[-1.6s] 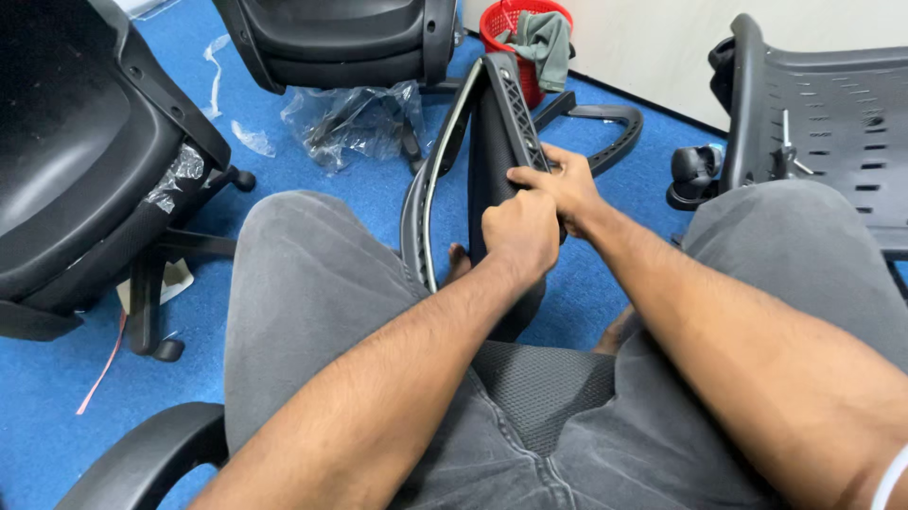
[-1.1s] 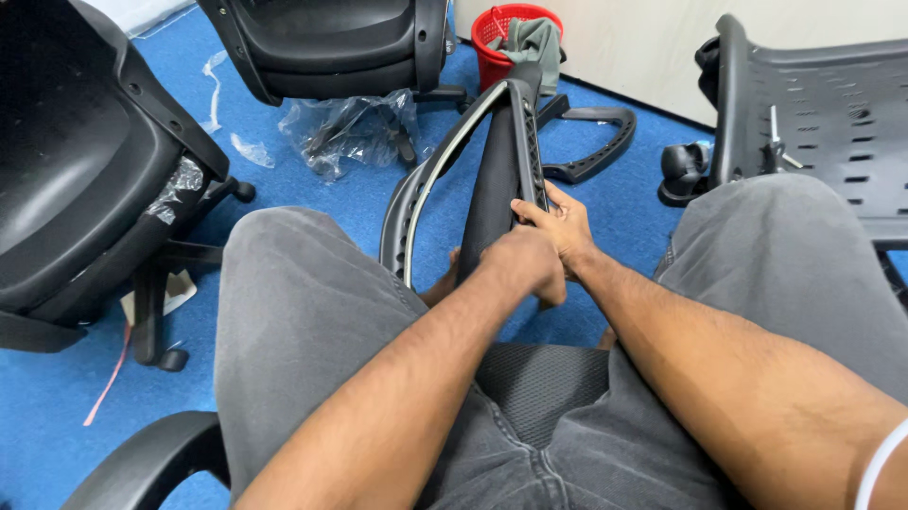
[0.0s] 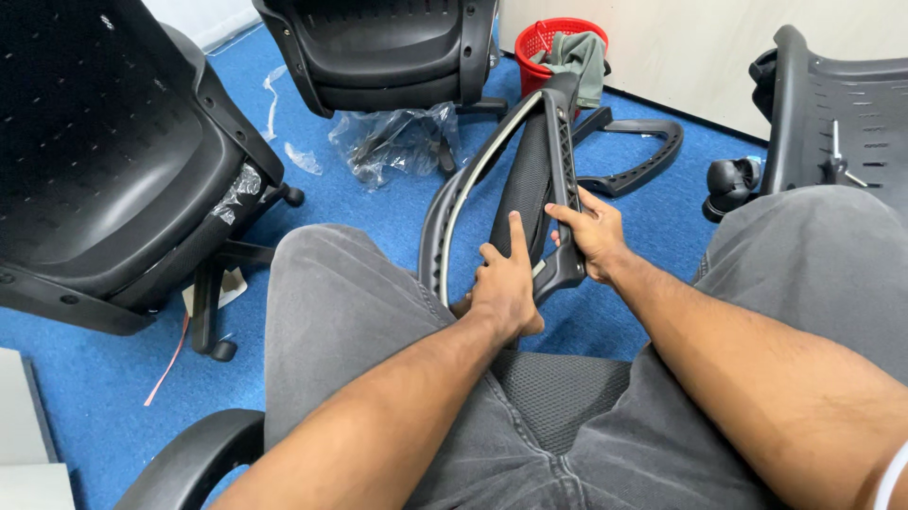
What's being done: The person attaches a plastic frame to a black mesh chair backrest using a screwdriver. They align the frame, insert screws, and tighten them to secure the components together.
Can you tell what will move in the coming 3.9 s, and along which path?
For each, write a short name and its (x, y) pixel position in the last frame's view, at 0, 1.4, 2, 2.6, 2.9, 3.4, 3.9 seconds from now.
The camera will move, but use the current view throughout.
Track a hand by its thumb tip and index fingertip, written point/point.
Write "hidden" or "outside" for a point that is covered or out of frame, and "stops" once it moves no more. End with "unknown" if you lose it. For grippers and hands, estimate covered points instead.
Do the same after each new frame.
black mesh chair cushion: (528, 177) (552, 178) (577, 190) (563, 170) (560, 173) (552, 181) (551, 188)
black loop armrest with silver trim: (499, 201) (520, 194) (545, 160) (511, 198) (504, 195) stops
left hand: (533, 331)/(508, 214) (592, 284)/(554, 235) (534, 180)/(497, 198) (485, 195)/(508, 218) (476, 209)/(490, 209) (505, 212)/(513, 224) (512, 208)/(522, 220)
right hand: (546, 211)/(551, 188) (580, 179)/(560, 192) (573, 182)/(584, 201) (577, 215)/(620, 217) (583, 213)/(623, 217) (586, 217)/(623, 221) (589, 224)/(624, 234)

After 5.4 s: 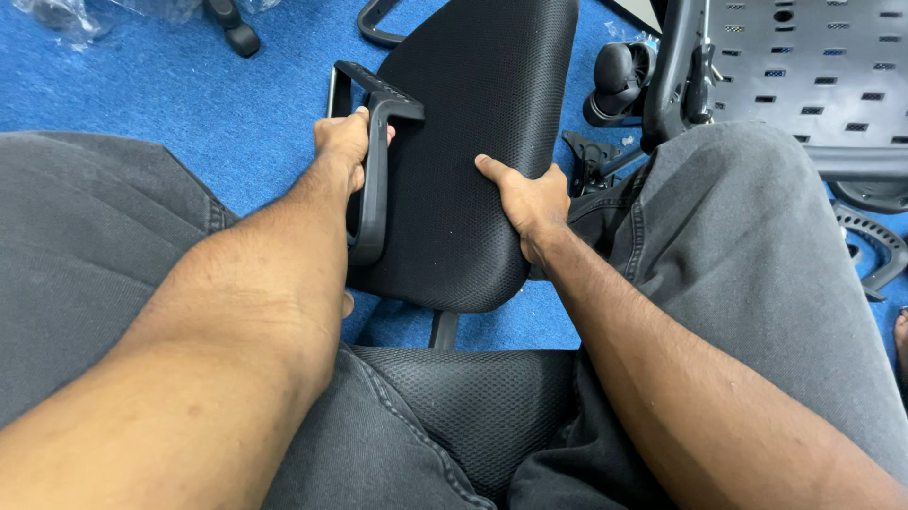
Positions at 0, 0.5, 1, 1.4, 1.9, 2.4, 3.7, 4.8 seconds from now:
black mesh chair cushion: (471, 153) (468, 151) (468, 147) (470, 150) (463, 165) (406, 85) (409, 192) (423, 162)
black loop armrest with silver trim: (369, 159) (365, 160) (359, 144) (360, 93) (380, 135) (214, 337) stops
black loop armrest with silver trim: (383, 23) (383, 23) (383, 23) (383, 23) hidden hidden hidden (321, 244)
left hand: (363, 110)/(381, 122) (368, 109)/(384, 123) (366, 99)/(384, 118) (354, 71)/(339, 115) (364, 100)/(312, 86) (394, 94)/(357, 77) unknown
right hand: (488, 162)/(527, 172) (486, 159)/(523, 167) (490, 157)/(525, 169) (494, 158)/(523, 167) (482, 155)/(517, 160) (418, 91)/(467, 99) (386, 225)/(450, 189) (422, 159)/(445, 169)

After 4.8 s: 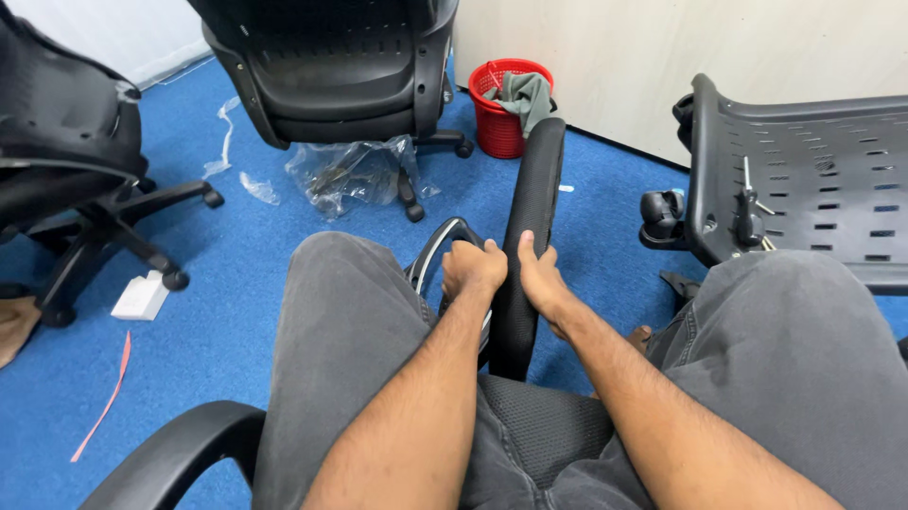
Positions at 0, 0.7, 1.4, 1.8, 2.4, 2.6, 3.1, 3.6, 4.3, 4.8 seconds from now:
black mesh chair cushion: (528, 234) (527, 248) (506, 244) (506, 244) (506, 244) (506, 244) (528, 240) (521, 237) (564, 245) (564, 245)
black loop armrest with silver trim: (465, 290) (466, 276) (503, 229) (502, 237) (506, 242) (502, 245) (498, 245) (508, 198) (549, 207) (567, 200)
left hand: (493, 244)/(475, 256) (499, 206)/(487, 230) (635, 275)/(601, 279) (621, 311)/(605, 302) (618, 271)/(593, 289) (519, 228)/(501, 234) (537, 257)/(501, 256) (532, 256)/(496, 232) (521, 236)/(510, 246) (665, 272)/(623, 256)
right hand: (528, 234)/(545, 248) (530, 230)/(536, 248) (656, 251)/(558, 234) (602, 181)/(560, 215) (586, 219)/(566, 234) (594, 236)/(561, 234) (588, 254)/(555, 252) (601, 227)/(577, 221) (612, 235)/(592, 243) (689, 248)/(618, 243)

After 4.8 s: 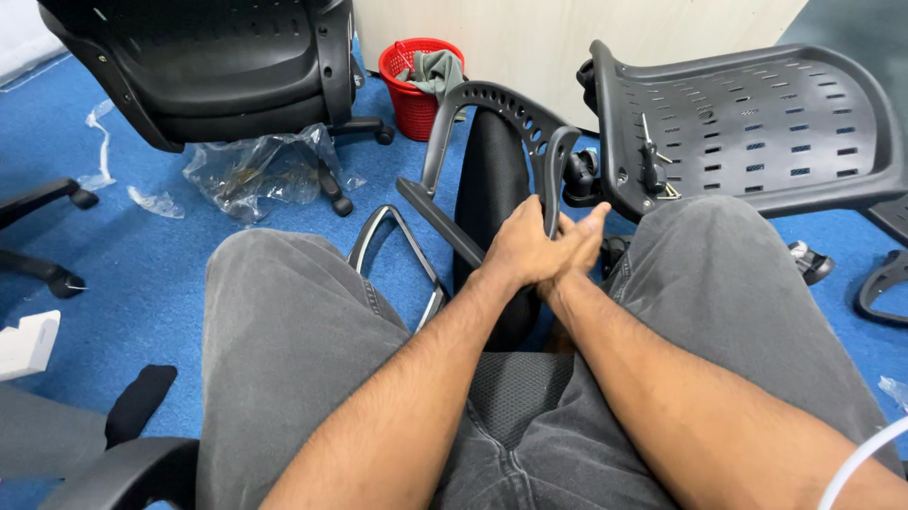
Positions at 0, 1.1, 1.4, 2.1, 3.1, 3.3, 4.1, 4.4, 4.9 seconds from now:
black mesh chair cushion: (492, 198) (496, 226) (485, 229) (462, 204) (464, 212) (449, 211) (448, 193) stops
black loop armrest with silver trim: (490, 170) (384, 139) (407, 78) (442, 173) (424, 202) (403, 202) (402, 209) (400, 205) (405, 200)
left hand: (585, 230)/(547, 220) (305, 92)/(339, 126) (323, 83)/(368, 91) (450, 218)/(435, 209) (453, 255)/(419, 296) (443, 267)/(435, 292) (496, 224)/(423, 216) (484, 230)/(421, 220) (483, 224)/(427, 216)
right hand: (606, 206)/(543, 209) (506, 219)/(498, 210) (492, 223)/(489, 215) (550, 201)/(497, 229) (497, 228)/(492, 224) (482, 234)/(468, 227) (483, 236)/(466, 238) (543, 214)/(529, 223) (657, 200)/(664, 198)

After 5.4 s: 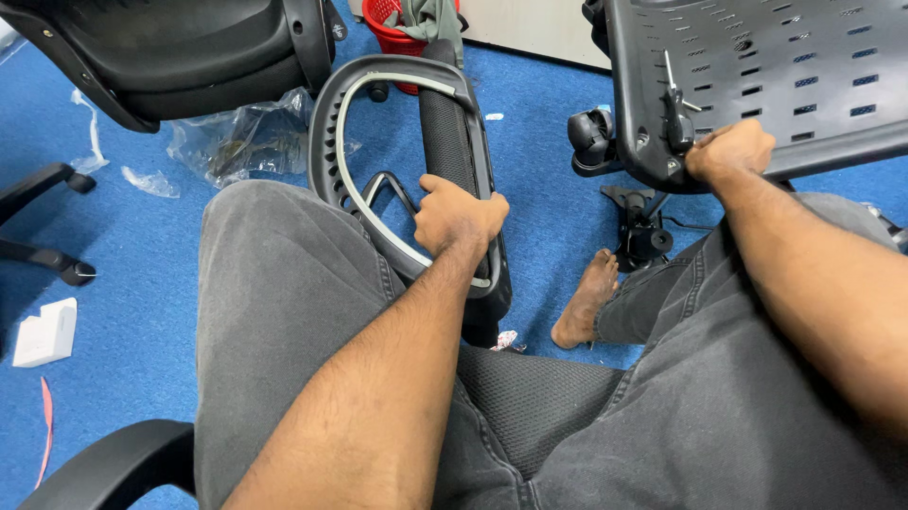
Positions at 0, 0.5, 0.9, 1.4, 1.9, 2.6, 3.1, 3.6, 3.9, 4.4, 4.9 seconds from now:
black mesh chair cushion: (451, 163) (453, 165) (450, 168) (471, 198) (474, 189) (524, 149) (467, 192) (491, 180) (499, 185) (544, 212) (544, 195)
black loop armrest with silver trim: (404, 173) (406, 174) (402, 174) (417, 171) (415, 162) (413, 171) (382, 240) (383, 226) (398, 217) (421, 217) (448, 220)
small metal screw: hidden hidden hidden (526, 156) (516, 169) (491, 184) (469, 198) (488, 203) hidden hidden hidden
left hand: (498, 199)/(435, 194) (498, 198)/(436, 194) (491, 205)/(425, 188) (507, 165)/(425, 142) (502, 138)/(429, 129) (485, 212)/(412, 151) (461, 270)/(373, 212) (480, 268)/(400, 222) (500, 268)/(421, 217) (526, 291)/(455, 228) (530, 306)/(471, 222)
right hand: (698, 150)/(707, 150) (701, 148)/(709, 148) (687, 136)/(731, 135) (538, 149)/(529, 165) (527, 159)/(518, 174) (519, 187)/(508, 201) (481, 184)/(474, 202) (495, 192)/(482, 188) (467, 156)/(514, 135) (481, 148)/(524, 129) (527, 82)/(632, 49)

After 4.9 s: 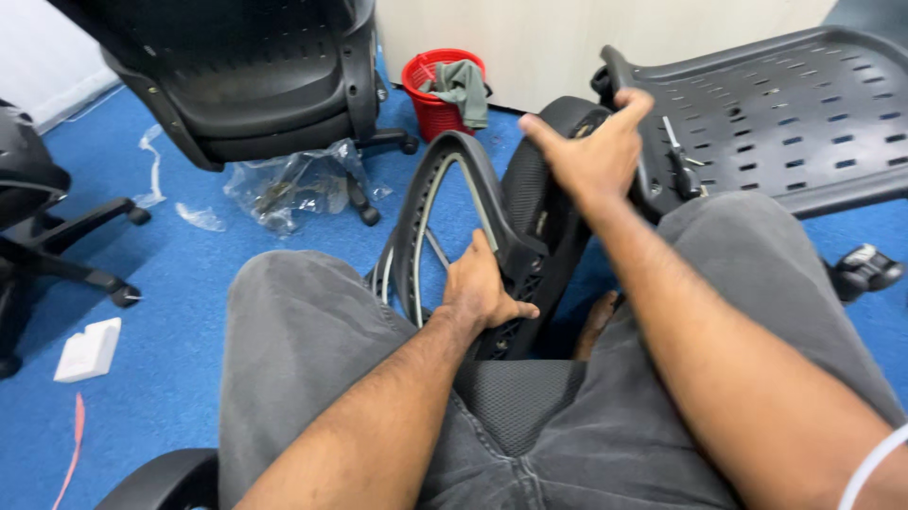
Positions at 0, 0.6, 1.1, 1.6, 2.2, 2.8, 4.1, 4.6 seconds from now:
black mesh chair cushion: (546, 220) (552, 218) (554, 218) (558, 223) (550, 226) (550, 222) (536, 223) (529, 227)
black loop armrest with silver trim: (465, 241) (490, 242) (511, 254) (513, 245) (501, 243) (478, 246) (464, 248) (440, 244)
left hand: (536, 316)/(486, 243) (558, 267)/(532, 223) (478, 189)/(529, 203) (482, 196)/(521, 195) (474, 181)/(503, 213) (552, 226)/(509, 242) (506, 246)/(457, 222) (489, 233)/(438, 220)
right hand: (533, 128)/(620, 102) (559, 113)/(585, 97) (571, 113)/(588, 100) (576, 104)/(590, 95) (577, 104)/(588, 94) (580, 95)/(591, 89) (506, 118)/(536, 105) (503, 177)/(526, 115)

